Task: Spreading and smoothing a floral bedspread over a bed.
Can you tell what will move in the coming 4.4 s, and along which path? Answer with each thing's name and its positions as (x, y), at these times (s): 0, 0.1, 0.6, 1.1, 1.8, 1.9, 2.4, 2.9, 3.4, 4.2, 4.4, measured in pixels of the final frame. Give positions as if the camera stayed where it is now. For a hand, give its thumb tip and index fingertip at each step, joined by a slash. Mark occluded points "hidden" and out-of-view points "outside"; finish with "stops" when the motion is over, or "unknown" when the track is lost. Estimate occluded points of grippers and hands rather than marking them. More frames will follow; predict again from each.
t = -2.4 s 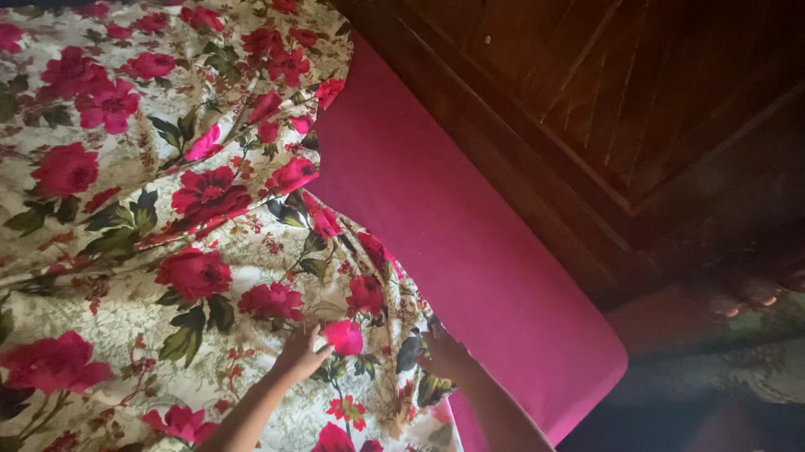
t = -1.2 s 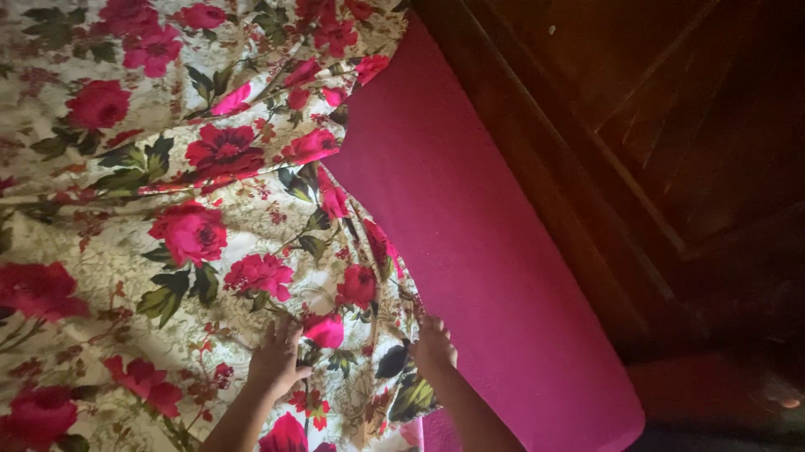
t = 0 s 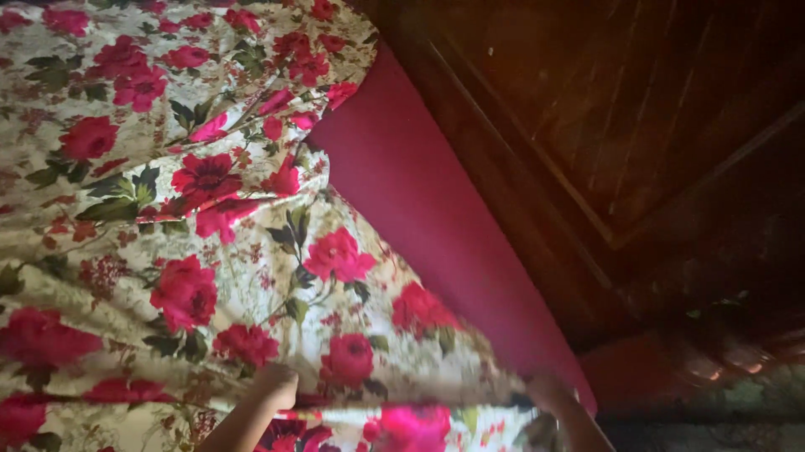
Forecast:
cream bedspread with red and pink flowers: (182, 220) (191, 220) (199, 225) (200, 222) (236, 244) (234, 245) (235, 244) (232, 233) (244, 236) (290, 243) (297, 245)
left hand: (284, 392)/(285, 387) (294, 399)/(293, 392) (331, 365)/(313, 330) (317, 370)/(313, 369) outside outside (381, 348)/(364, 315) (336, 354)/(323, 338) (325, 348)/(330, 328) (405, 353)/(400, 355) (427, 363)/(426, 357)
right hand: (523, 386)/(527, 385) (519, 398)/(526, 396) (455, 357)/(463, 340) (467, 362)/(468, 356) (584, 418)/(581, 401) (571, 404)/(569, 386) (481, 363)/(501, 332) (490, 354)/(494, 360) (543, 337)/(543, 326) (647, 358)/(650, 354) (670, 375)/(678, 367)

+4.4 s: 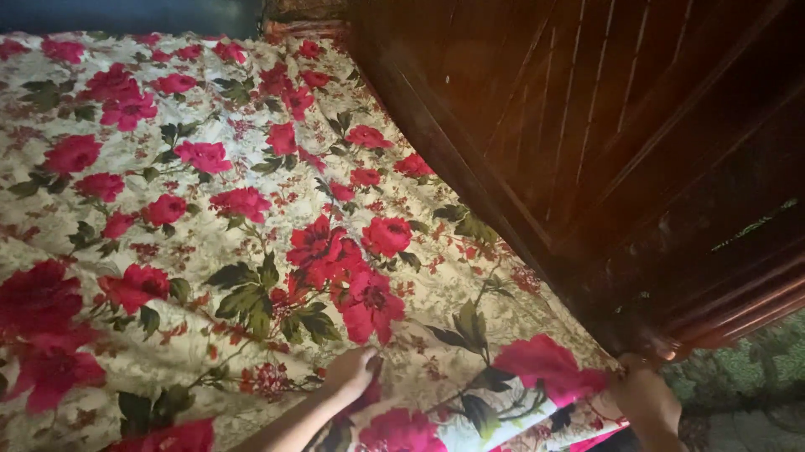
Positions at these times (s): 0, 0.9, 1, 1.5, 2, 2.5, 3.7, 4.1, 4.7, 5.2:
cream bedspread with red and pink flowers: (252, 245) (264, 251) (266, 251) (259, 258) (252, 264) (230, 297) (262, 300) (297, 298) (305, 273) (339, 250)
left hand: (376, 360)/(376, 356) (340, 382)/(335, 384) (335, 380)/(334, 369) (303, 290)/(289, 282) (329, 390)/(324, 365) outside outside outside/(400, 449) outside/(376, 451) (462, 295)/(460, 293)
right hand: (606, 370)/(615, 363) (566, 381)/(575, 376) (563, 376)/(573, 372) (493, 338)/(511, 320) (487, 414)/(502, 389) (493, 424)/(516, 399) (554, 418)/(557, 409) (575, 417)/(577, 425) (545, 408)/(551, 413) (543, 438)/(545, 423)

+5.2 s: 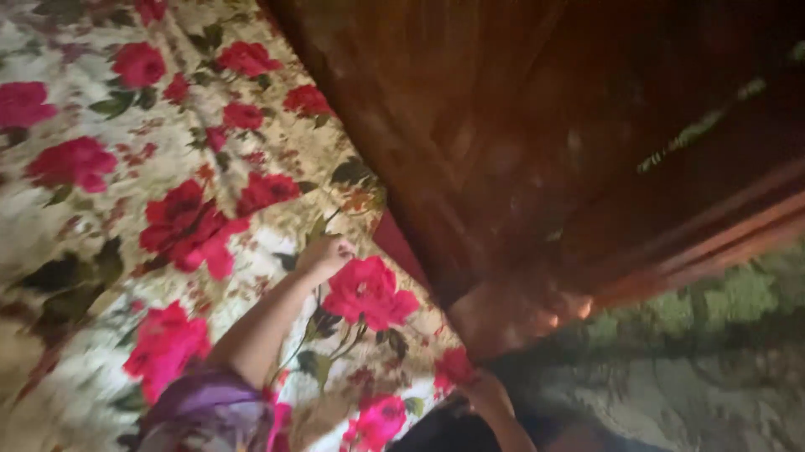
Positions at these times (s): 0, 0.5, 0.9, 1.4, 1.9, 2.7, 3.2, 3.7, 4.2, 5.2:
cream bedspread with red and pink flowers: (170, 226) (216, 207) (230, 207) (206, 217) (114, 262) outside outside outside outside outside
left hand: (350, 255)/(349, 253) (363, 227)/(358, 210) (406, 182)/(403, 174) (387, 245)/(389, 225) (263, 367)/(257, 326) outside outside outside outside outside
right hand: (453, 394)/(458, 377) (467, 387)/(472, 390) (486, 389)/(487, 392) (494, 388)/(497, 380) (436, 388)/(461, 358) (205, 443)/(213, 368) outside outside outside outside

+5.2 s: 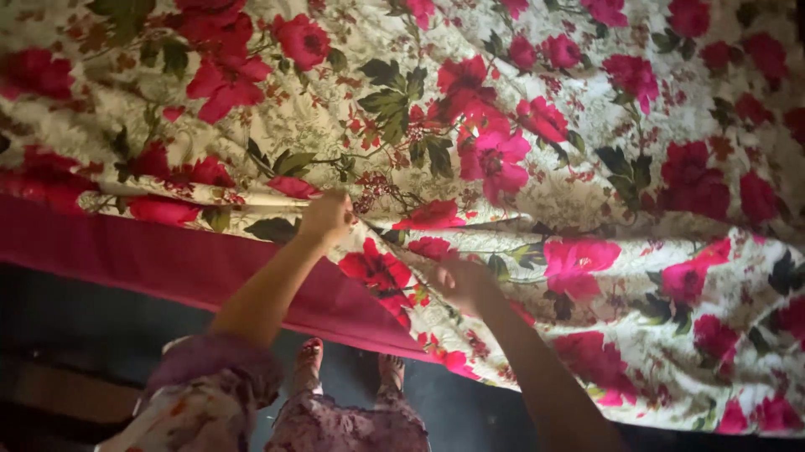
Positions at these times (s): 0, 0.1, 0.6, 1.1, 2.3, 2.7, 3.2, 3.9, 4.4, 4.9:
cream bedspread with red and pink flowers: (465, 151) (465, 151) (468, 151) (459, 157) (442, 184) (437, 182) (426, 194) (431, 166) (418, 141) (409, 144)
left hand: (347, 218)/(343, 208) (349, 226)/(346, 216) (313, 249)/(332, 230) (264, 269)/(292, 250) (230, 363)/(237, 324) (206, 329)/(231, 316) (187, 383)/(191, 378) (179, 344)/(186, 338) (178, 261)/(182, 255) (143, 287)/(144, 286)
right hand: (431, 285)/(441, 281) (418, 309)/(431, 292) (433, 309)/(439, 304) (425, 344)/(430, 337) (478, 365)/(473, 359) (479, 403)/(475, 398) (503, 451)/(490, 436) (450, 365)/(451, 362) (385, 327)/(407, 332) (395, 346)/(407, 344)

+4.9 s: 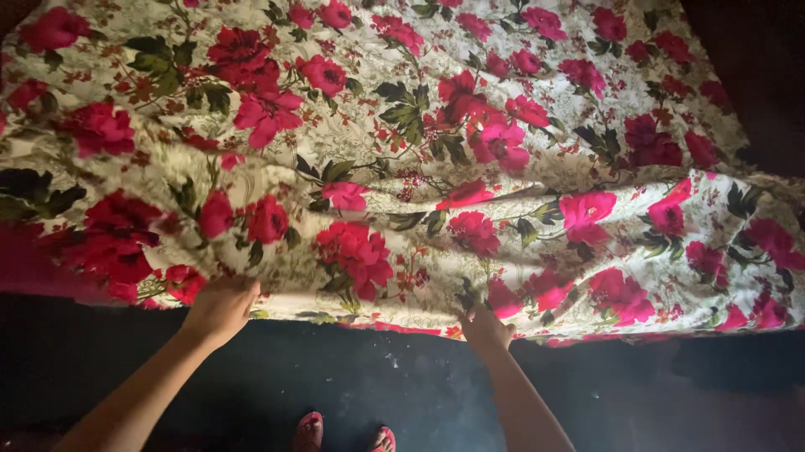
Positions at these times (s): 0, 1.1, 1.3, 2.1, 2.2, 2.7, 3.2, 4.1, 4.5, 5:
cream bedspread with red and pink flowers: (453, 138) (464, 158) (465, 155) (392, 100) (390, 96) (366, 64) (355, 48) (208, 5) outside outside
left hand: (246, 294)/(247, 292) (267, 328)/(274, 298) (269, 314)/(264, 277) (221, 196)/(197, 151) (207, 202)/(183, 158) (167, 162)/(144, 116) (161, 100)/(136, 55) outside outside outside/(9, 51)
right hand: (461, 317)/(470, 316) (500, 308)/(518, 284) (493, 288)/(512, 263) (296, 187)/(304, 141) (286, 182)/(295, 138) (280, 135)/(285, 94) (274, 69)/(284, 28) (68, 72)/(78, 34) (76, 68)/(86, 29) (98, 80)/(112, 43)

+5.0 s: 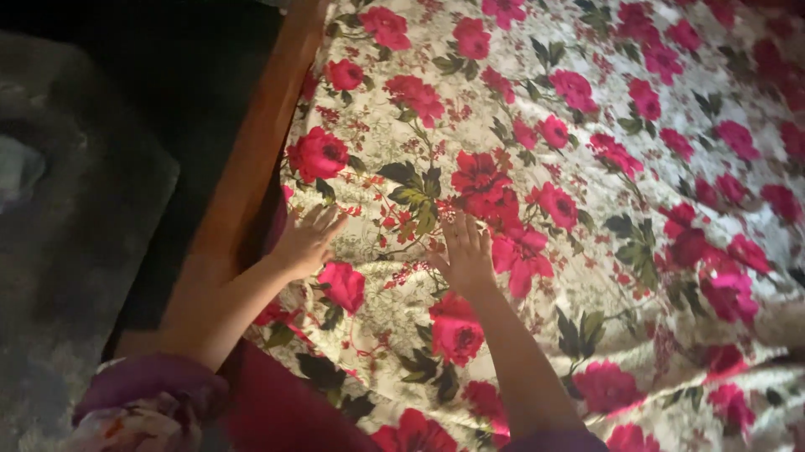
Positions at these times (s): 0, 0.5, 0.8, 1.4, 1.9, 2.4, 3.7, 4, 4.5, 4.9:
cream bedspread with red and pink flowers: (585, 201) (536, 232) (536, 250) (544, 263) (533, 268) (531, 265) (520, 277) (517, 274) (517, 269) (506, 280)
left hand: (325, 253)/(344, 217) (339, 270)/(355, 225) (339, 358)/(377, 324) (388, 326)/(384, 322) (386, 377)/(396, 372) (419, 372)/(417, 369) (373, 400)/(388, 403) (334, 304)/(356, 302) (329, 310)/(341, 315) (354, 287)/(359, 290)
right hand: (430, 254)/(447, 218) (393, 290)/(424, 261) (409, 363)/(446, 342) (407, 430)/(461, 404) (410, 437)/(428, 412) (455, 448)/outside outside (388, 446)/(413, 427) outside outside

